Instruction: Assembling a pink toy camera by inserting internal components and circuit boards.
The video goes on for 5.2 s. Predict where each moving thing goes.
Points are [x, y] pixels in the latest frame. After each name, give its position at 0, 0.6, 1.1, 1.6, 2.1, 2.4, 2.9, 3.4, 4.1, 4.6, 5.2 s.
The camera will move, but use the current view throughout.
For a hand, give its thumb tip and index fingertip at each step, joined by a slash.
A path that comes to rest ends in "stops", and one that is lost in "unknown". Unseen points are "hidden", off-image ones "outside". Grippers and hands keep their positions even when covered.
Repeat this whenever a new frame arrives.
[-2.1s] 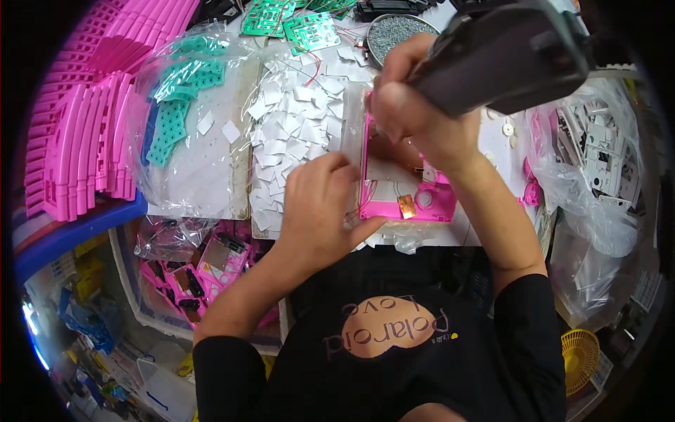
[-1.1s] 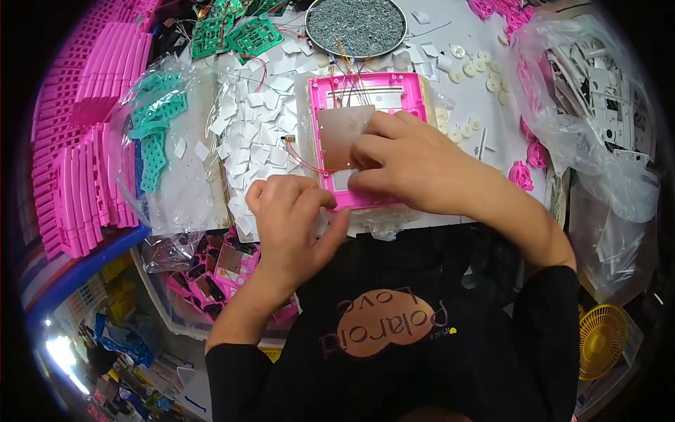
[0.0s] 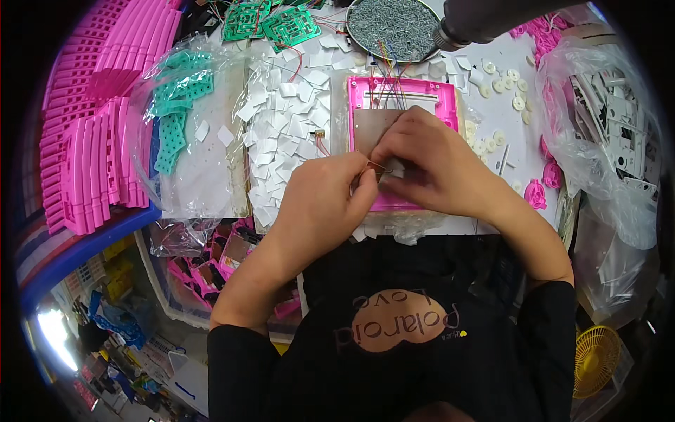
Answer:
small amber tape piece: [377, 167] [376, 175] [374, 171] [374, 174] [385, 179] [379, 179] [373, 184] [371, 182] [369, 180] stops
red wire with tiny switch: [319, 134] [319, 134] [319, 134] [319, 134] [319, 134] [319, 134] [319, 134] [319, 134] [319, 134] [291, 166] [436, 183]
left hand: [376, 173]/[366, 179] [366, 188]/[368, 183] [362, 190]/[362, 177] [364, 187]/[365, 185] [378, 186]/[381, 184] [376, 167]/[379, 174] [375, 173]/[376, 165] [370, 172]/[369, 166] [315, 127]/[309, 115] [317, 162]/[305, 159] [422, 192]/[421, 179]
right hand: [390, 178]/[385, 158] [384, 179]/[389, 168] [385, 177]/[393, 166] [389, 179]/[393, 167] [397, 194]/[397, 176] [398, 203]/[393, 186] [393, 200]/[387, 185] [391, 201]/[385, 189] [398, 204]/[379, 174] [404, 218]/[383, 184] [440, 198]/[435, 169]

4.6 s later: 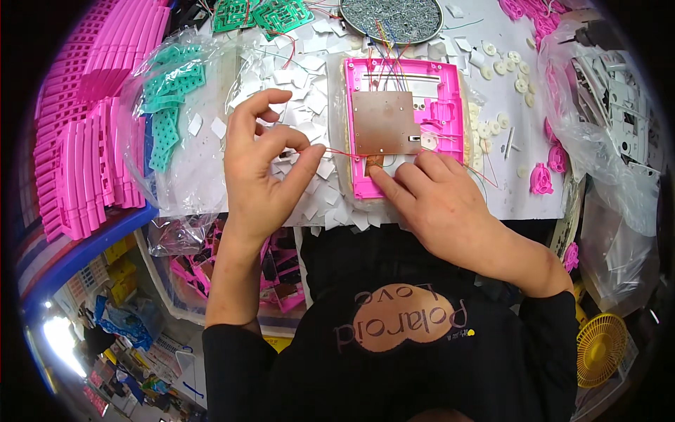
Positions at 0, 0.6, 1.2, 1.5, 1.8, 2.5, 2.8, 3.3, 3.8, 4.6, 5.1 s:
red wire with tiny switch: [288, 154] [442, 167] [443, 188] [435, 190] [431, 192] [442, 190] [440, 185] [440, 190] hidden hidden [445, 193]
left hand: [316, 149]/[303, 147] [427, 177]/[426, 163] [375, 195]/[382, 180] [369, 198]/[375, 185] [359, 199]/[378, 184] [360, 196]/[380, 183] [357, 196]/[376, 183] [357, 197]/[375, 184] [412, 231]/[439, 191] [420, 223]/[443, 192] [393, 66]/[377, 57]
right hand: [408, 204]/[386, 170] [446, 182]/[441, 152] [456, 213]/[456, 203] [450, 203]/[449, 193] [436, 202]/[440, 193] [444, 199]/[453, 191] [441, 191]/[453, 182] [442, 198]/[448, 188] [445, 198]/[445, 187] [415, 86]/[430, 85] [421, 71]/[422, 76]

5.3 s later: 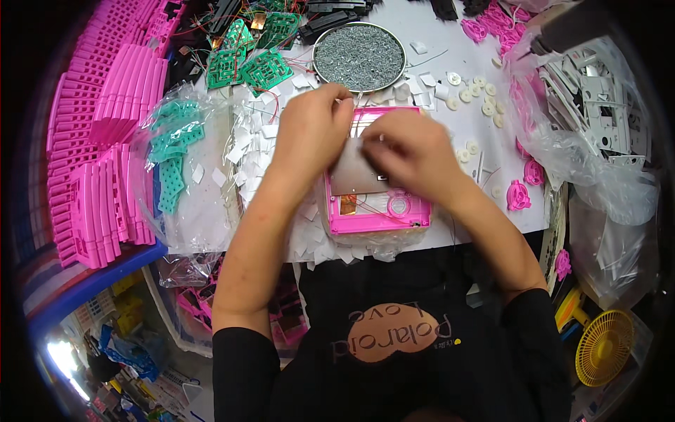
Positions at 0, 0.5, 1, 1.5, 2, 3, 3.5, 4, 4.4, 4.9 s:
left hand: [353, 103]/[345, 97] [364, 110]/[361, 103] [363, 117]/[361, 108] [373, 128]/[368, 123] [388, 145]/[384, 139] [386, 134]/[380, 129] [385, 134]/[388, 128] [394, 130]/[398, 117] [300, 56]/[292, 52] [319, 26]/[307, 13]
right hand: [370, 150]/[368, 138] [393, 115]/[385, 101] [399, 121]/[392, 107] [402, 178]/[400, 168] [408, 172]/[405, 161] [400, 155]/[399, 144] [400, 165]/[392, 150] [403, 174]/[393, 144] [407, 176]/[394, 148] [401, 179]/[386, 152]

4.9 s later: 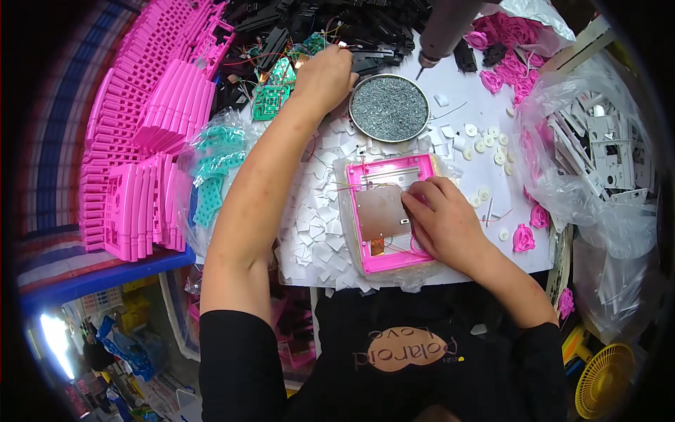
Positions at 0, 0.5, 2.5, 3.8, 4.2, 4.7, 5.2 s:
dark electric screwdriver: [448, 23] [448, 23] [448, 23] [448, 23] [448, 23] [448, 23] [521, 74]
black plastic module: hidden [391, 178] [398, 201] stops
left hand: [355, 75]/[345, 61] [361, 183]/[363, 170] [377, 194]/[375, 189] [382, 204]/[379, 199] [386, 193]/[383, 186] [394, 112]/[391, 105] [396, 123]/[394, 117]
right hand: [418, 221]/[406, 197] [434, 182]/[421, 135] [411, 211]/[404, 175] [415, 223]/[406, 197] [414, 223]/[403, 195] [597, 133]/[602, 107] [482, 84]/[449, 60]

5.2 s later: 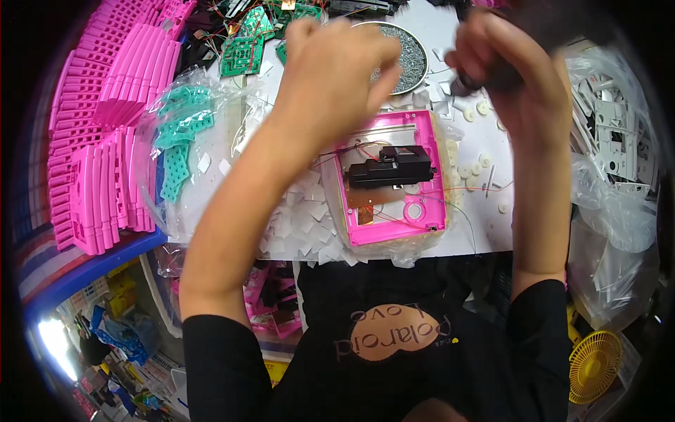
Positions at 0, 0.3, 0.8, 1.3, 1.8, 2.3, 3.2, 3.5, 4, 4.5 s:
dark electric screwdriver: [538, 37] [580, 192] [570, 198] [535, 159] [518, 139] [557, 29] [557, 29] [557, 29] [494, 3] [580, 117]
black plastic module: [390, 169] [390, 169] [390, 169] [381, 174] [378, 177] [386, 157] [376, 132] [370, 134] stops
left hand: [387, 74]/[384, 66] [394, 196]/[397, 193] [388, 197]/[381, 175] [382, 194]/[373, 160] [384, 195]/[372, 164] [382, 185]/[357, 138] [378, 185]/[360, 136] [353, 121]/[344, 100] [390, 54]/[378, 50] [406, 153]/[402, 147]
right hand: [513, 31]/outside [552, 216]/[535, 114] [497, 222]/[495, 129] [411, 166]/[416, 105] [348, 174]/[373, 139] [417, 172]/[402, 135] [402, 144]/[398, 123] [474, 157]/[477, 112] outside [507, 102]/[485, 42]

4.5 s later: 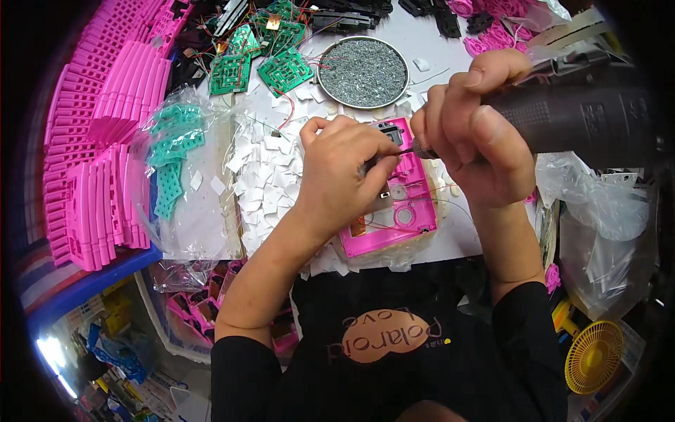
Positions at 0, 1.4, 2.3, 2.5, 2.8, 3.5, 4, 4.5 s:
dark electric screwdriver: [559, 118] [548, 50] [548, 50] [548, 50] [506, 30] [498, 5] stops
pink casing with brown circuit board: [380, 190] [245, 302] hidden hidden hidden hidden hidden hidden
black plastic module: [382, 139] [222, 265] hidden hidden hidden hidden hidden hidden
empty pink casing with grid holes: hidden hidden hidden hidden hidden hidden [432, 204] [371, 206]
left hand: [394, 163]/[390, 158] [225, 287]/[212, 262] [390, 242]/[392, 203] [386, 241]/[394, 203] [347, 222]/[356, 189] [63, 87]/[55, 108] [373, 225]/[352, 167] [332, 216]/[320, 170]
right hand: [482, 111]/[461, 56] [489, 43]/[497, 42] [405, 177]/[410, 171] [486, 133]/[497, 122] [449, 38]/outside [560, 107]/[569, 67] [451, 243]/[439, 215] [576, 107]/[577, 108]

